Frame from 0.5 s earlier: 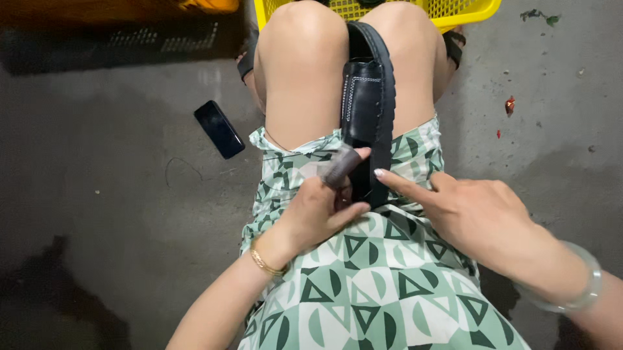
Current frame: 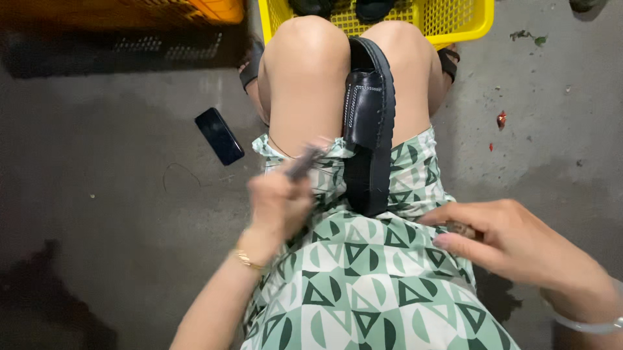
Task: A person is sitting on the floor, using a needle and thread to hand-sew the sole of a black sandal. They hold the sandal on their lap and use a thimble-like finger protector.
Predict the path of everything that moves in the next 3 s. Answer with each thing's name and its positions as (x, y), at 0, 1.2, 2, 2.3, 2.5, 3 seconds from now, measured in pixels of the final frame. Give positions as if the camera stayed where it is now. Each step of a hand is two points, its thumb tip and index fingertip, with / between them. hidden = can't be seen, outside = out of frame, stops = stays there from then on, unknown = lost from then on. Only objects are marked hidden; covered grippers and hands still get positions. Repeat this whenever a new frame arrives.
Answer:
dark metal thread snips: (305, 162) (339, 179) (251, 89) (371, 186) (183, 146) (350, 183)
black sewing thread: hidden (300, 160) (306, 143) (405, 174) (301, 164) (292, 161)
stitching awl needle: (456, 229) hidden (427, 216) (466, 175) (400, 170) (381, 180)
left hand: (306, 182)/(319, 172) (347, 202)/(330, 199) (256, 76)/(279, 104) (379, 211)/(359, 204) (223, 153)/(225, 158) (362, 191)/(343, 198)
right hand: (439, 241)/(426, 226) (471, 187)/(461, 153) (435, 178)/(443, 209) (435, 178)/(433, 179) (437, 195)/(411, 173) (420, 203)/(389, 182)

